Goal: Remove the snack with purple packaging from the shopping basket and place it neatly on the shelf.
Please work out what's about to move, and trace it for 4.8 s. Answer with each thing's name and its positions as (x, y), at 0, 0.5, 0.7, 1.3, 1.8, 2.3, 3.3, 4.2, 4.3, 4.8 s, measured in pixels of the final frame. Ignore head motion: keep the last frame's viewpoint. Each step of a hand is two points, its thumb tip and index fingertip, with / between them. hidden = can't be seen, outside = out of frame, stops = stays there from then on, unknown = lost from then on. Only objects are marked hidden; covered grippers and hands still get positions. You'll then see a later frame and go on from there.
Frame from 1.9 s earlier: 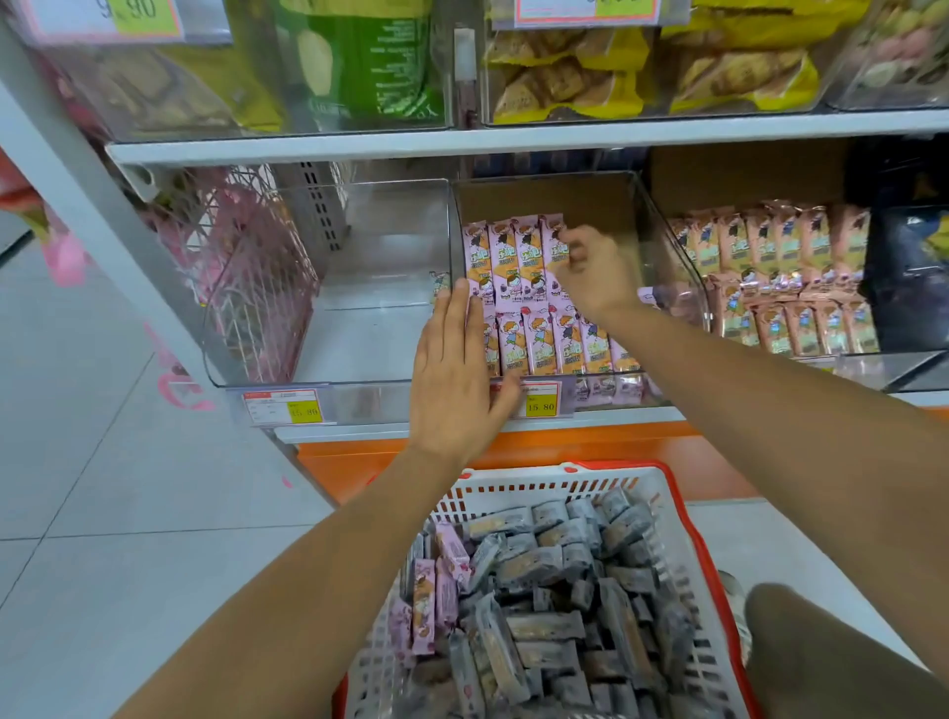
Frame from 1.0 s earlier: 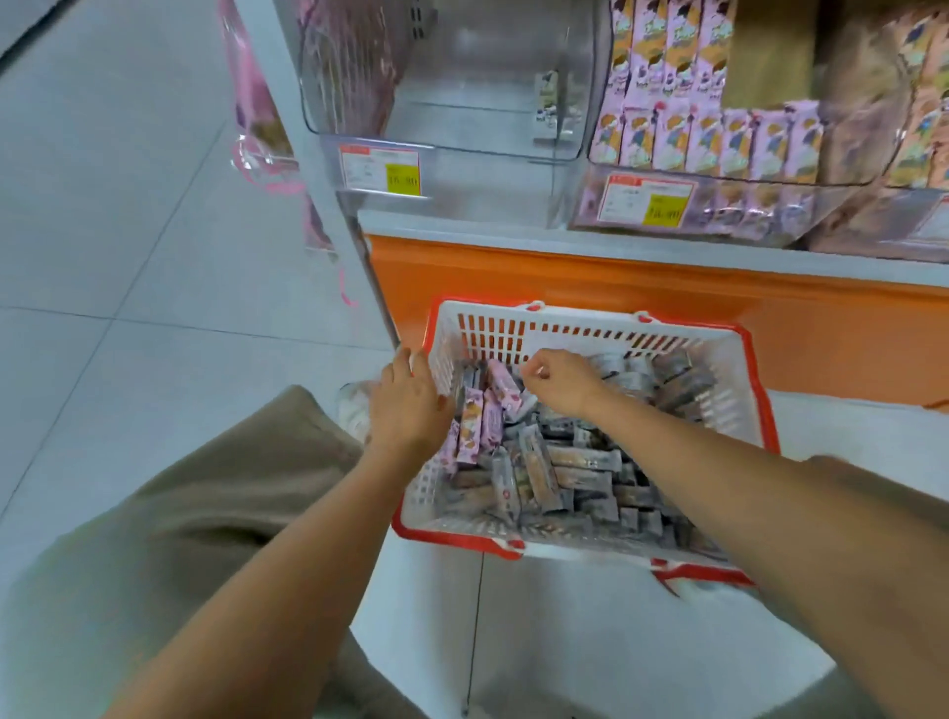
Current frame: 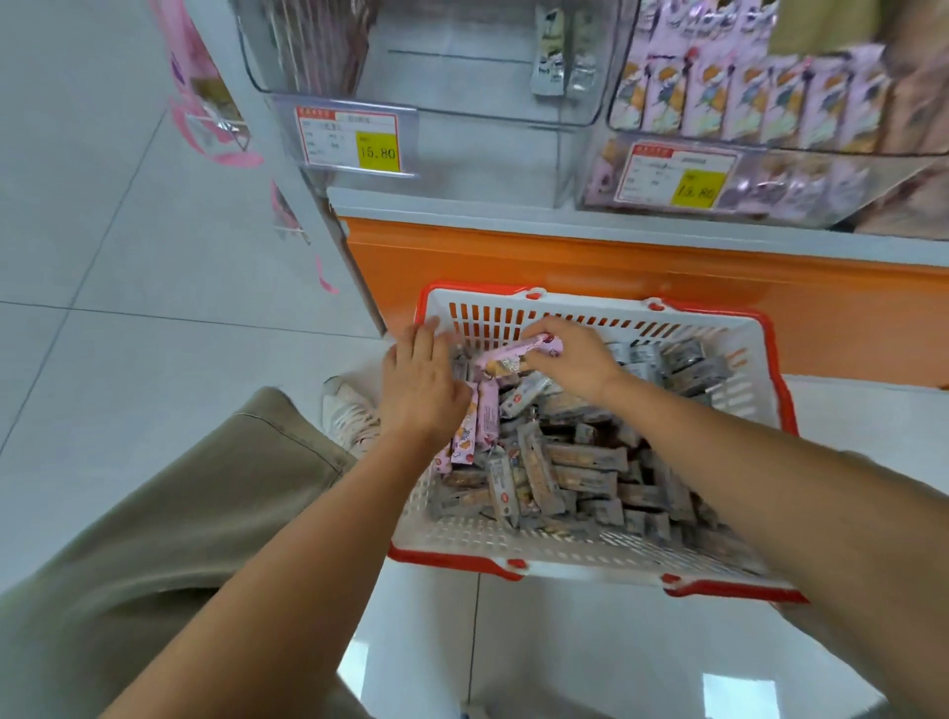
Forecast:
purple snack bar: (516, 353) (665, 265) (768, 207) outside outside stops
purple snack bar: (466, 427) (466, 427) (466, 427) (466, 427) (466, 427) (466, 427) (464, 406) (554, 368) (593, 340) (813, 125)
left hand: (463, 372)/(444, 322) (646, 325)/(620, 303) (757, 290)/(727, 248) (767, 34)/outside (745, 47)/outside (557, 172)/(558, 130) (416, 383)/(405, 360) (544, 399)/(530, 371) (592, 384)/(566, 378) (834, 194)/(804, 141)
right hand: (528, 356)/(521, 339) (677, 255)/(728, 223) (745, 222)/(812, 181) outside (790, 7)/outside (672, 130)/(652, 152) (446, 431)/(499, 406) (567, 359)/(547, 355) (602, 325)/(595, 287) (834, 106)/(903, 40)

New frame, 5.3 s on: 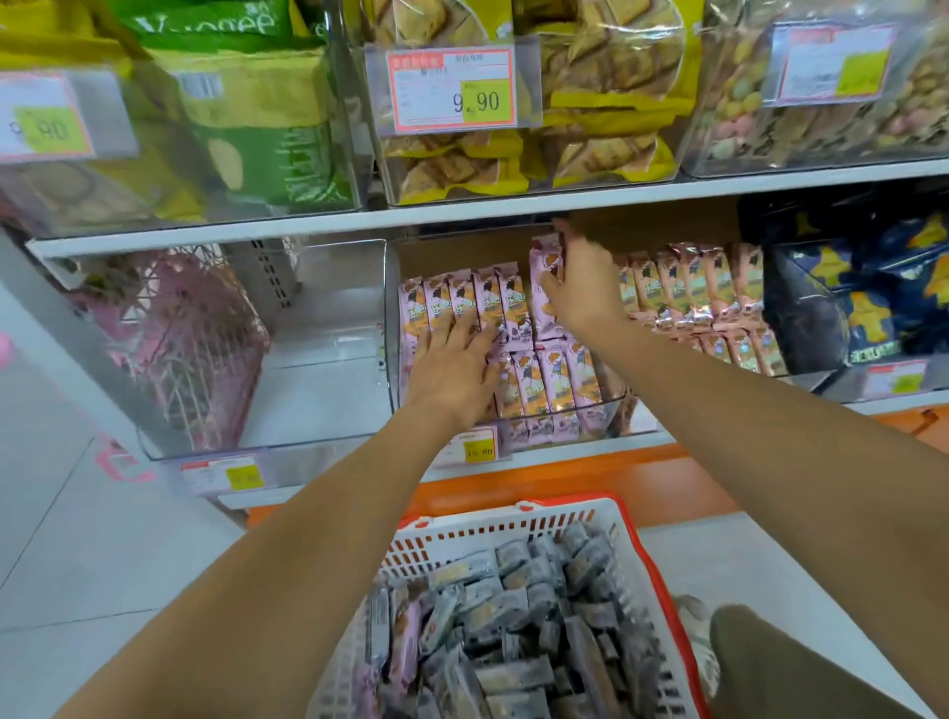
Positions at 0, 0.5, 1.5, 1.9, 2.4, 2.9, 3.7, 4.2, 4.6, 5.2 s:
purple snack bar: (406, 642) (406, 642) (406, 642) (404, 640) (408, 631) (406, 608) (548, 363) (548, 294) (558, 283) (564, 287)
left hand: (496, 354)/(490, 314) (495, 359)/(490, 320) (324, 651)/(306, 598) (331, 644)/(314, 596) (329, 639)/(314, 594) (366, 635)/(338, 579) (568, 397)/(541, 418) (567, 311)/(538, 334) (574, 297)/(541, 298) (561, 320)/(559, 283)
right hand: (545, 267)/(558, 231) (561, 300)/(541, 288) (409, 658)/(412, 651) (390, 662)/(404, 659) (390, 660)/(430, 630) (415, 611)/(410, 596) (644, 351)/(630, 326) (626, 331)/(613, 304) stops

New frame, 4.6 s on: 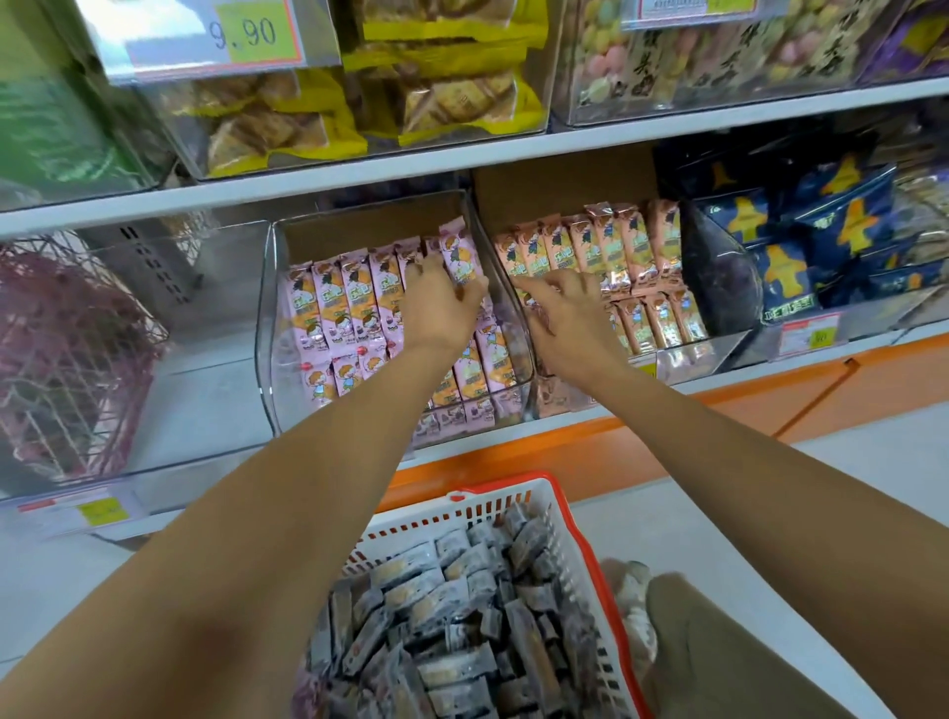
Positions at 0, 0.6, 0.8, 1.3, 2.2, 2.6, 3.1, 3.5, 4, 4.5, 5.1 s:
purple snack bar: (461, 258) (471, 262) (468, 260) (474, 274) stops
purple snack bar: (305, 718) (305, 718) (305, 718) (305, 718) outside (295, 702) (277, 620) (283, 619) (353, 339) (332, 378) (314, 388)
left hand: (477, 273)/(445, 276) (470, 299)/(465, 258) (474, 296)/(473, 257) (343, 425)/(356, 400) (222, 688)/(222, 673) (226, 693)/(220, 669) (295, 660)/(293, 642) (254, 638)/(265, 689) (266, 451)/(237, 392) (301, 464)/(251, 388) (259, 624)/(231, 562)
right hand: (531, 306)/(516, 273) (533, 306)/(518, 278) (532, 305)/(519, 279) (524, 345)/(515, 322) (301, 711)/outside (301, 684)/(286, 691) (306, 607)/(268, 602) (352, 593)/(286, 561) (362, 362)/(381, 309) (326, 394)/(344, 369) (331, 554)/(316, 569)

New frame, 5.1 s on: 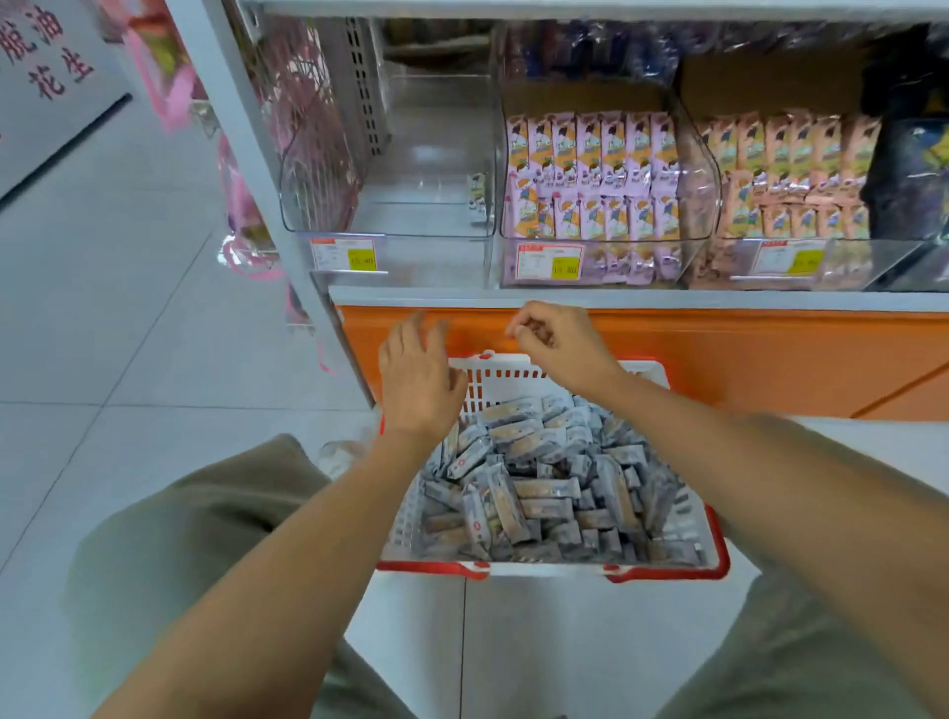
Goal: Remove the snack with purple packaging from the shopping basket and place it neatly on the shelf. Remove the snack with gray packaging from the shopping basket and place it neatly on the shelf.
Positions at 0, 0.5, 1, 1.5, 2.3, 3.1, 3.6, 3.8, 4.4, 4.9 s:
gray snack bar: (506, 504) (506, 504) (503, 505) (490, 436) (483, 338) (450, 174) (472, 235) (471, 235) (477, 244) (478, 249)
left hand: (454, 369)/(441, 321) (420, 470)/(388, 426) (419, 463)/(387, 420) (427, 442)/(428, 432) (453, 336)/(426, 339) (455, 181)/(439, 194) (467, 229)/(461, 239) (460, 230)/(460, 212) (465, 239)/(473, 230) (427, 190)/(443, 188)
right hand: (521, 329)/(509, 336) (484, 507)/(480, 489) (504, 505)/(499, 493) (481, 430)/(481, 410) (495, 356)/(506, 334) (481, 181)/(478, 150) (483, 167)/(476, 158) (483, 169)/(475, 159) (484, 170)/(476, 165) (500, 174)/(491, 156)

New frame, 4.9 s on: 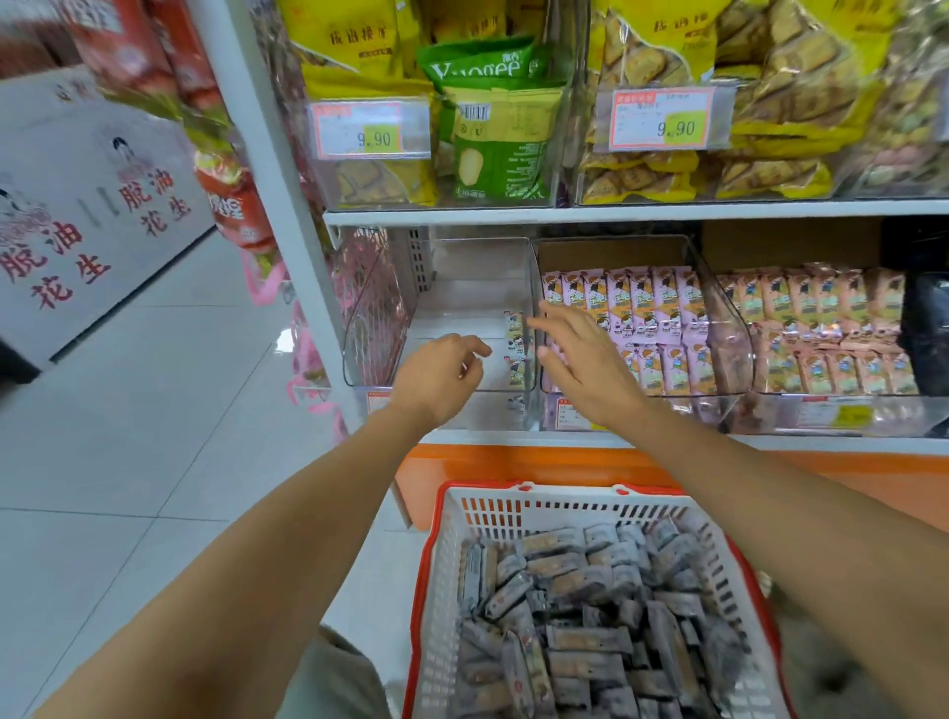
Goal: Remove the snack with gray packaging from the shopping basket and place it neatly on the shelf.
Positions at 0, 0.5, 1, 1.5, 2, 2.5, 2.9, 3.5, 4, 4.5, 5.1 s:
gray snack bar: (516, 673) (516, 673) (516, 673) (528, 677) (511, 553) (478, 363) (478, 346) (494, 386) stops
left hand: (473, 355)/(487, 349) (463, 533)/(466, 516) (463, 590)/(433, 544) (462, 596)/(429, 539) (496, 566)/(492, 563) (487, 389)/(482, 404) (483, 347)/(462, 357) (503, 401)/(485, 404) (492, 387)/(489, 391) (472, 438)/(477, 400) (455, 614)/(439, 549)
right hand: (541, 345)/(531, 323) (557, 508)/(543, 490) (527, 632)/(542, 646) (517, 667)/(525, 675) (511, 549)/(518, 543) (543, 371)/(533, 351) (529, 344)/(528, 313) (528, 349)/(533, 308) (530, 350)/(539, 311) (542, 408)/(529, 382) (566, 634)/(577, 614)

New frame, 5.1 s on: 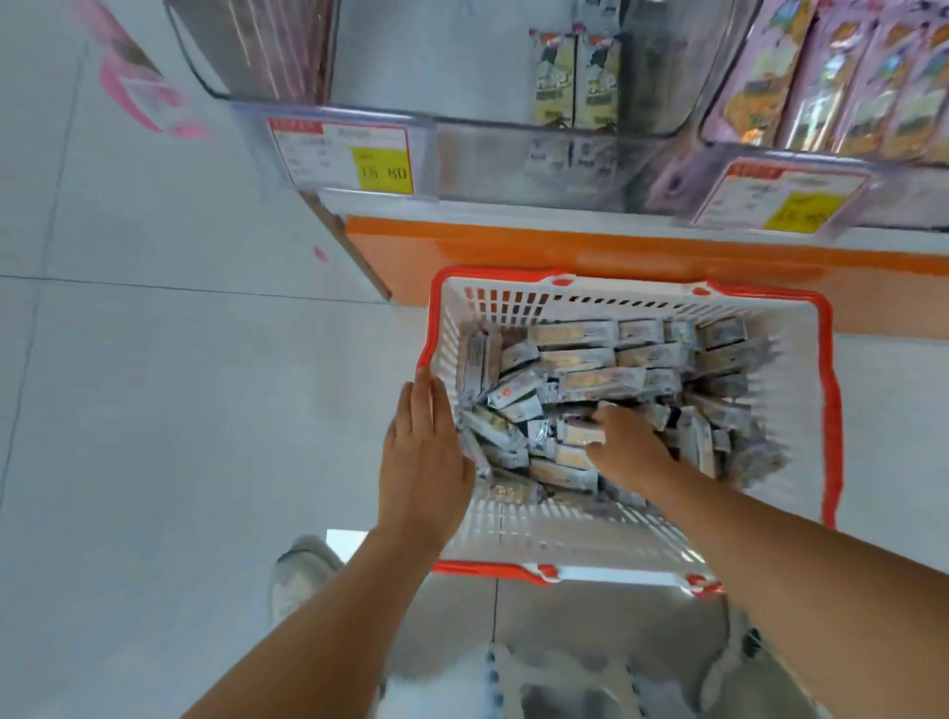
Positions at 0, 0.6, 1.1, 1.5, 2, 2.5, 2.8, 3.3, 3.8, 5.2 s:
gray snack bar: (587, 434) (585, 438) (520, 374) (484, 308) outside (504, 97) stops
gray snack bar: (589, 454) (589, 454) (589, 454) (589, 454) (589, 454) (589, 454) (589, 454) (589, 454) (589, 454) (530, 396)
left hand: (464, 445)/(439, 370) (466, 464)/(437, 390) (524, 353)/(527, 340) (450, 266)/(508, 283) outside/(505, 2) (484, 103)/(480, 109) (455, 72)/(499, 81) (423, 47)/(464, 22) (413, 401)/(424, 351) (500, 368)/(497, 363)
right hand: (586, 444)/(597, 417) (598, 448)/(602, 417) (509, 437)/(528, 366) (714, 213)/(666, 174) (629, 59)/outside (564, 115)/(559, 110) (504, 92)/(502, 50) (509, 78)/(521, 66) (530, 305)/(474, 273) (539, 442)/(537, 376)

